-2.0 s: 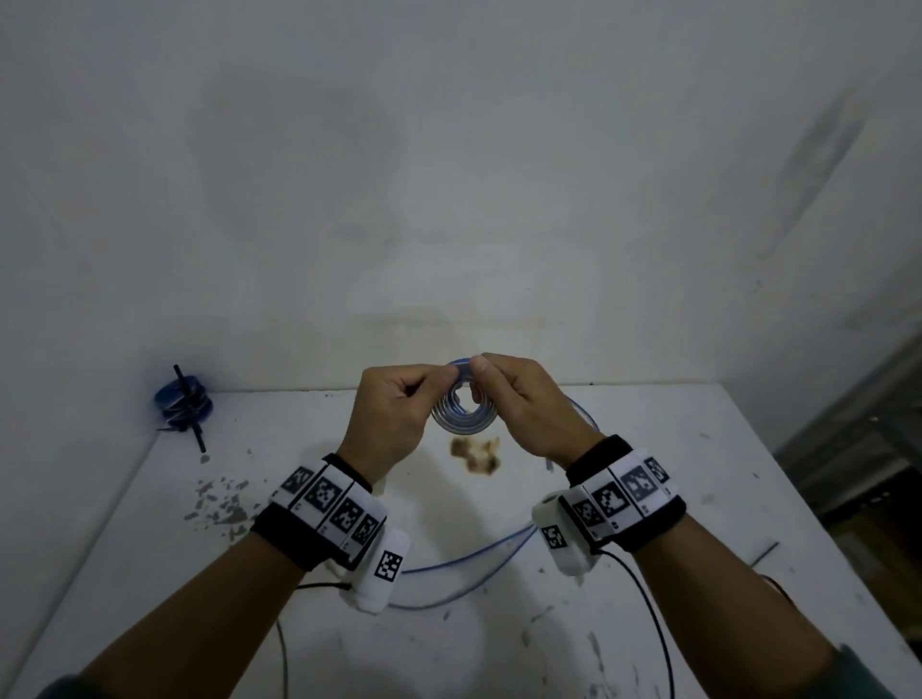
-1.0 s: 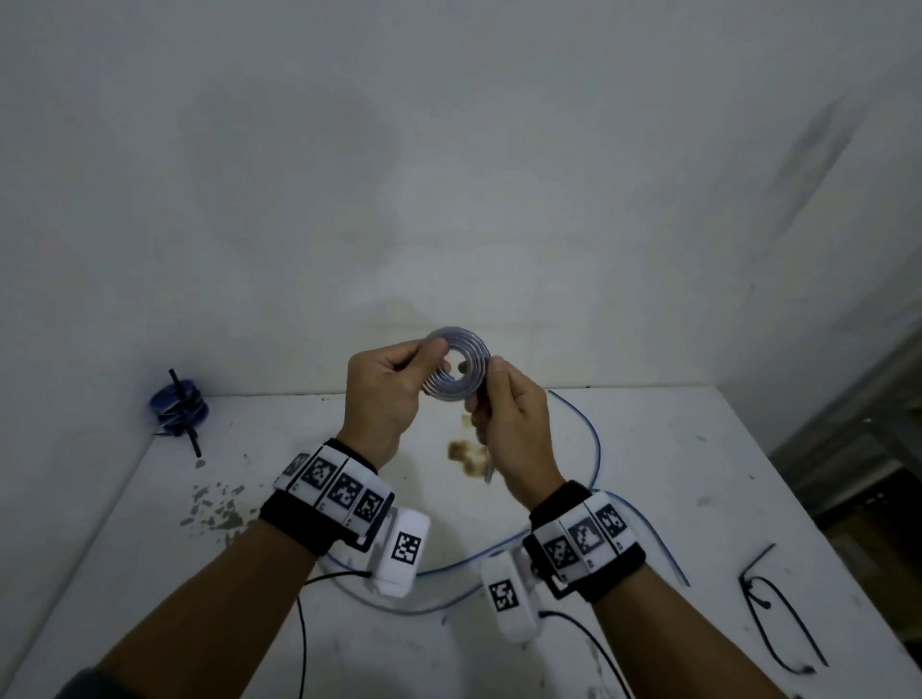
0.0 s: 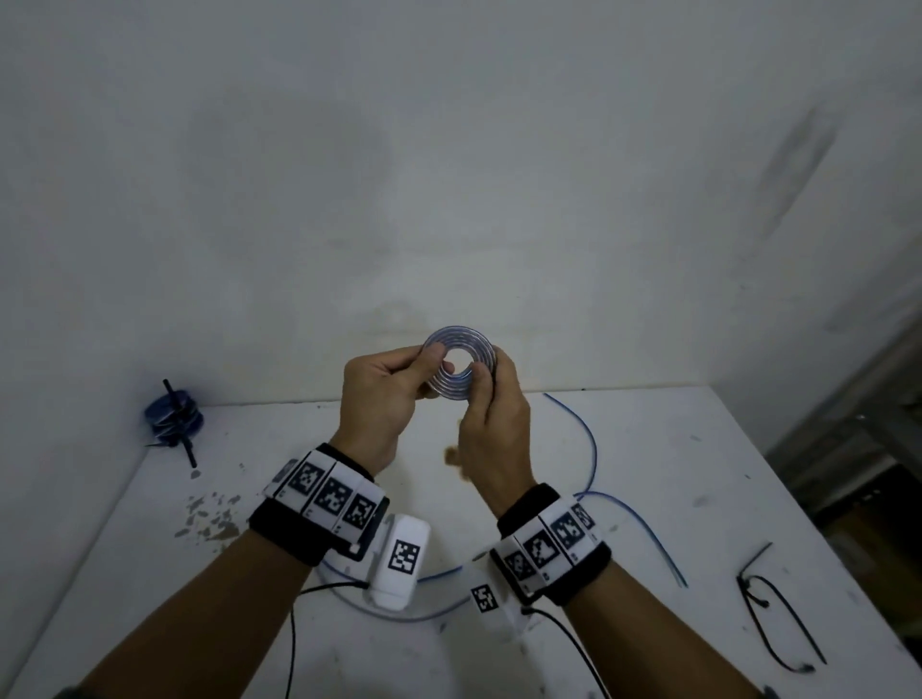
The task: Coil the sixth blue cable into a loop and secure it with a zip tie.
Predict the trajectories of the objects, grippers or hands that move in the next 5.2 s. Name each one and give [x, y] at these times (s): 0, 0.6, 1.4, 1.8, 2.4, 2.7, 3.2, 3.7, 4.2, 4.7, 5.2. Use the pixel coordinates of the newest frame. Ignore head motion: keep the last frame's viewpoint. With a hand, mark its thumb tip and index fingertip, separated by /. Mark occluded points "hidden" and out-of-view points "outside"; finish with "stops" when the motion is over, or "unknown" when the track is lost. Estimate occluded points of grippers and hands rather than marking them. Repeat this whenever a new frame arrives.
coiled blue cable: [458, 362] [455, 376] [473, 410] [496, 491] [577, 523] [648, 524] [693, 556] [672, 567] [622, 557] [500, 522] [421, 536]
black zip tie: [765, 634] [765, 634] [765, 634] [765, 634] [765, 634] [765, 634] [762, 615] [758, 597] [666, 564] hidden hidden
left hand: [438, 348]/[448, 355] [443, 389]/[453, 392] [476, 438]/[487, 431] [501, 458]/[511, 432] [574, 486]/[594, 491] [638, 495]/[654, 484] [683, 526]/[687, 503] [662, 536]/[660, 516] [607, 526]/[602, 506] [497, 517]/[496, 486] [411, 515]/[408, 489]
right hand: [481, 367]/[468, 350] [488, 376]/[481, 358] [489, 419]/[503, 399] [512, 478]/[518, 454] [585, 496]/[588, 492] [648, 502]/[647, 497] [716, 532]/[715, 530] [750, 621]/[759, 600] [670, 581]/[665, 583] [532, 564]/[521, 552] [419, 583]/[417, 581]

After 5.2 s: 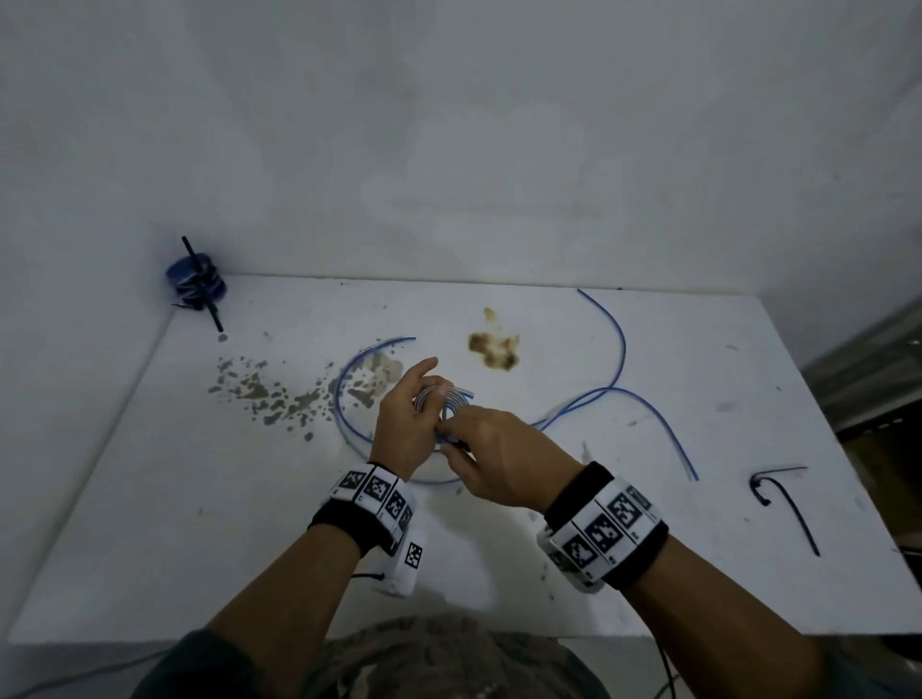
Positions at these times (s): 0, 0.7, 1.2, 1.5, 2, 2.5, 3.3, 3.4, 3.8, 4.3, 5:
coiled blue cable: [447, 406] [422, 414] [429, 427] [430, 430] [429, 446] [428, 440] [427, 426] [425, 425] [427, 432] [427, 436] [424, 445]
black zip tie: hidden [432, 391] [448, 407] [446, 413] [439, 422] [436, 418] [433, 400] [431, 400] [437, 413] [437, 418] [433, 426]
left hand: [438, 387]/[435, 362] [424, 401]/[425, 380] [431, 402]/[436, 382] [430, 405]/[438, 383] [428, 418]/[447, 409] [427, 410]/[446, 406] [421, 396]/[440, 391] [419, 396]/[437, 391] [425, 400]/[444, 396] [425, 406]/[444, 402] [426, 415]/[446, 414]
right hand: [446, 444]/[443, 443] [421, 446]/[410, 442] [452, 420]/[472, 402] [451, 428]/[449, 398] [436, 427]/[448, 409] [456, 413]/[469, 399] [434, 430]/[428, 413] [440, 417]/[436, 399] [460, 403]/[459, 396] [454, 410]/[450, 405] [449, 415]/[450, 418]

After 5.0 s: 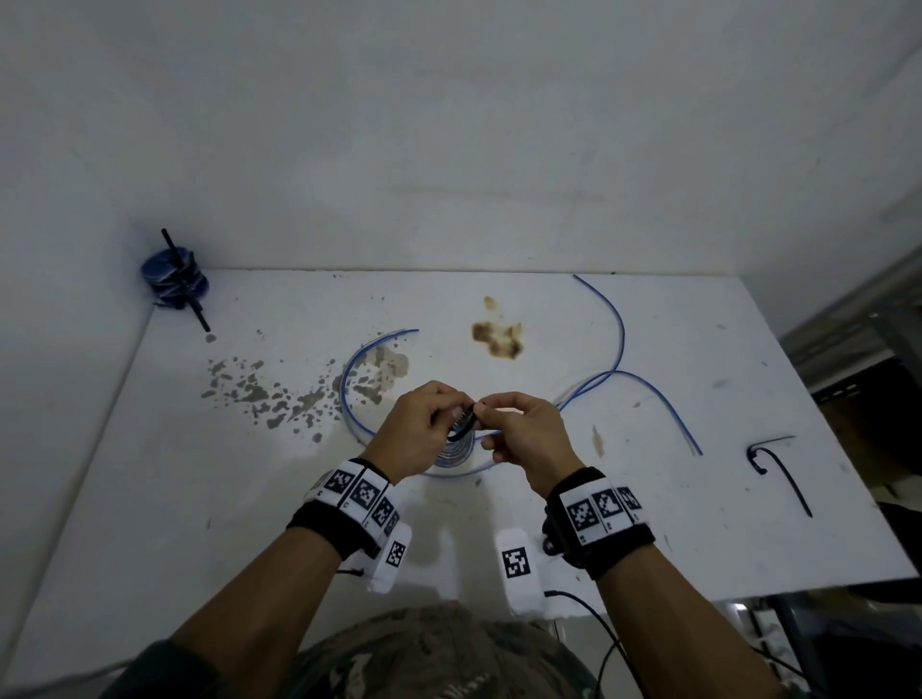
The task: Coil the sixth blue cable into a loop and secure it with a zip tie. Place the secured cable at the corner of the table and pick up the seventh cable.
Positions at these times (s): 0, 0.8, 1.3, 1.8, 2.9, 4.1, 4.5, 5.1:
coiled blue cable: [452, 440] [454, 430] [453, 428] [444, 428] [366, 360] [193, 259] [109, 246] [154, 243]
black zip tie: [464, 421] [479, 396] [481, 385] [466, 382] [378, 301] [243, 303] [161, 299] hidden
left hand: [453, 409]/[472, 407] [462, 406]/[469, 387] [459, 404]/[479, 388] [443, 405]/[459, 396] [372, 326]/[374, 320] [184, 296]/[184, 285] [126, 270]/[133, 270] [137, 254]/[135, 269]
right hand: [478, 408]/[480, 411] [497, 369]/[498, 379] [508, 349]/[506, 356] [474, 343]/[476, 347] [369, 319]/[370, 327] [222, 291]/[213, 284] [196, 302]/[203, 305] [314, 334]/[313, 337]

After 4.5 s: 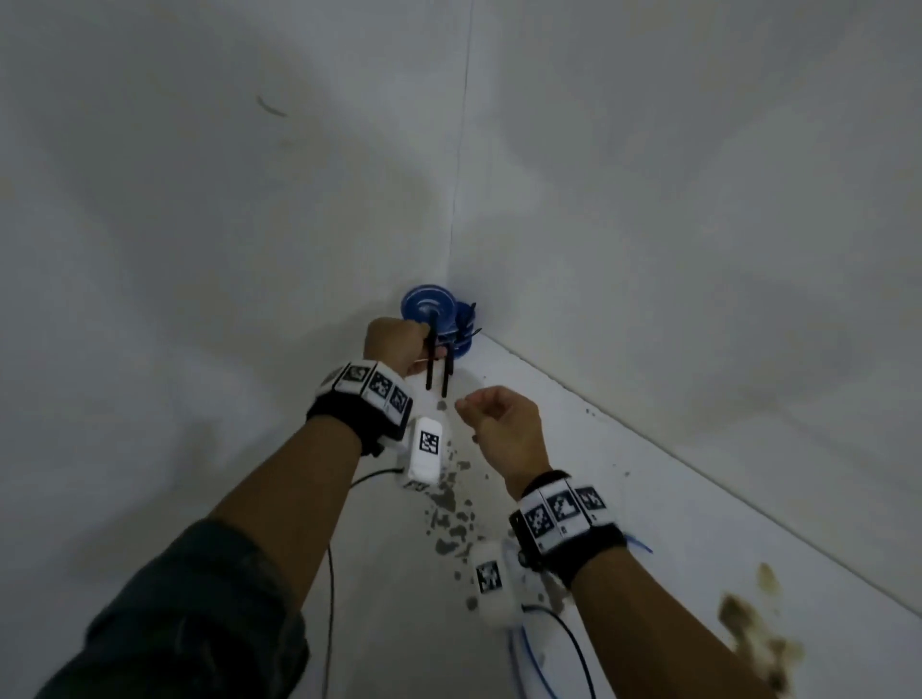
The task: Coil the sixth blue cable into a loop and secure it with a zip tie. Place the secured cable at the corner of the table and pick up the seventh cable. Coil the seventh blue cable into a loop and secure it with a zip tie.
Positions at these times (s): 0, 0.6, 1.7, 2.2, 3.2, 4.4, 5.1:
coiled blue cable: [428, 307] [457, 304] [456, 326] stops
black zip tie: [431, 357] hidden [450, 376] stops
long blue cable: [514, 666] [514, 666] [514, 666] [545, 632] [830, 517] outside [618, 620]
long blue cable: [536, 666] [536, 666] [536, 666] outside outside stops
left hand: [425, 330]/[431, 335] [438, 307]/[428, 313] [566, 581]/[553, 574] [654, 685]/[631, 673] outside outside outside
right hand: [462, 407]/[467, 415] [540, 487]/[538, 491] [592, 688]/[610, 660] outside/[612, 686] outside outside outside

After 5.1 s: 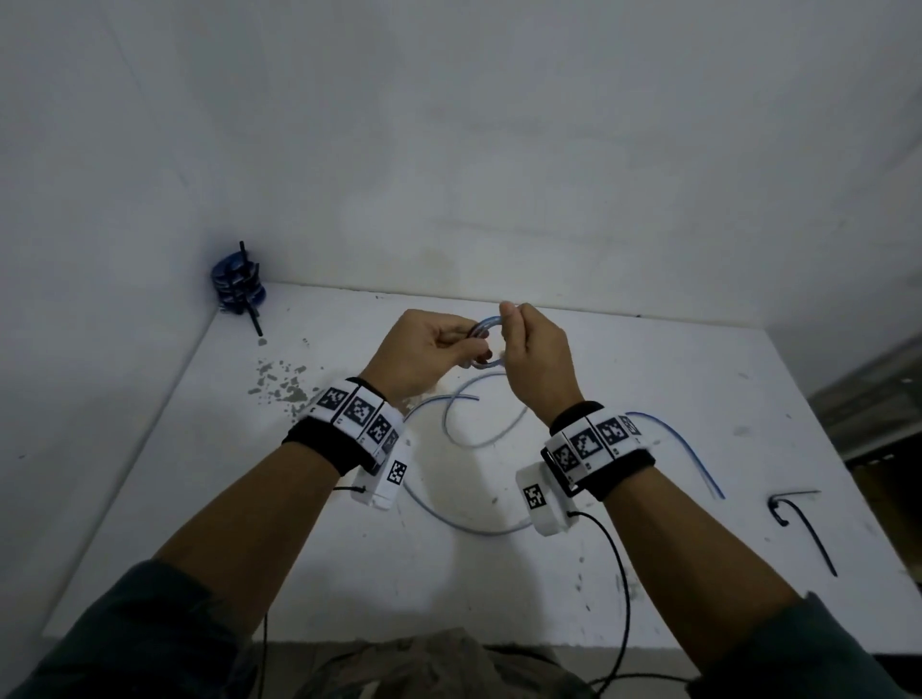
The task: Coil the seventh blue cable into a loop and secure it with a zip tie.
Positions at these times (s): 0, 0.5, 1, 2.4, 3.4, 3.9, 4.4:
long blue cable: [483, 440] [468, 429] [503, 429] [496, 398] [500, 403] [511, 404] [524, 396]
left hand: [481, 341]/[486, 333] [483, 313]/[481, 298] [477, 320]/[479, 319] [510, 296]/[515, 295] [499, 296]/[504, 294] [500, 291]/[509, 289] [517, 289]/[525, 281]
right hand: [507, 306]/[508, 341] [513, 291]/[499, 313] [553, 288]/[541, 309] [543, 292]/[522, 307] [524, 296]/[521, 323] [520, 279]/[518, 313] [537, 271]/[535, 304]

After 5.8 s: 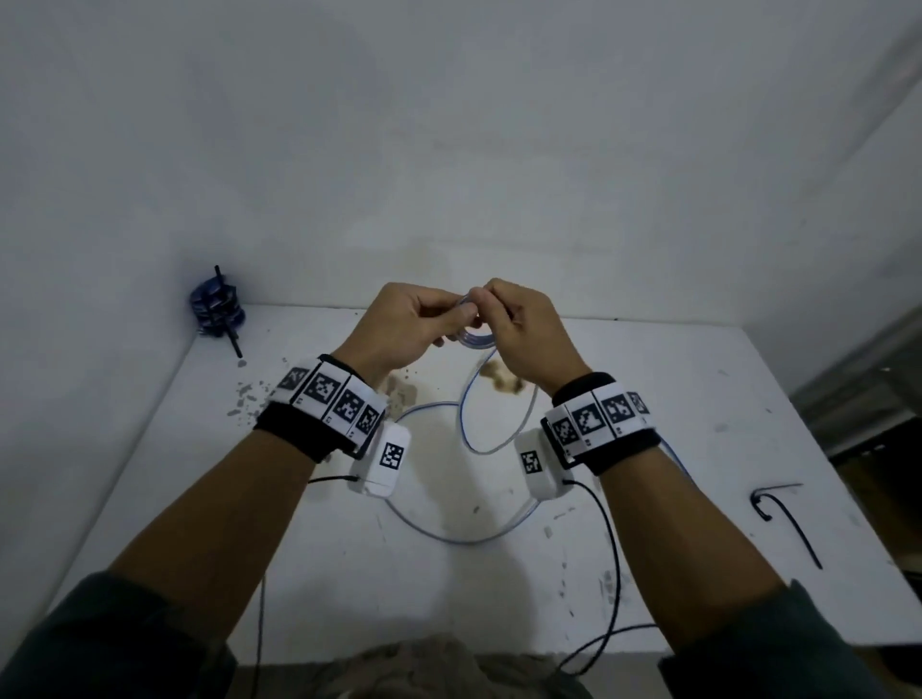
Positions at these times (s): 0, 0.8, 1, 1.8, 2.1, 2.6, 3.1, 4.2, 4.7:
long blue cable: [483, 389] [490, 284] [481, 312] [482, 293] [482, 311] [491, 303] [491, 301] [491, 300] [480, 297]
left hand: [469, 308]/[475, 312] [476, 283]/[483, 286] [474, 287]/[481, 287] [474, 275]/[485, 267] [470, 286]/[479, 282] [474, 278]/[482, 272] [482, 285]/[492, 273] [471, 294]/[480, 291] [464, 286]/[474, 287]
right hand: [478, 289]/[478, 319] [510, 259]/[502, 297] [488, 275]/[495, 312] [495, 262]/[476, 285] [482, 269]/[495, 304] [495, 258]/[501, 296] [503, 264]/[508, 305] [499, 276]/[502, 307] [503, 279]/[485, 287]

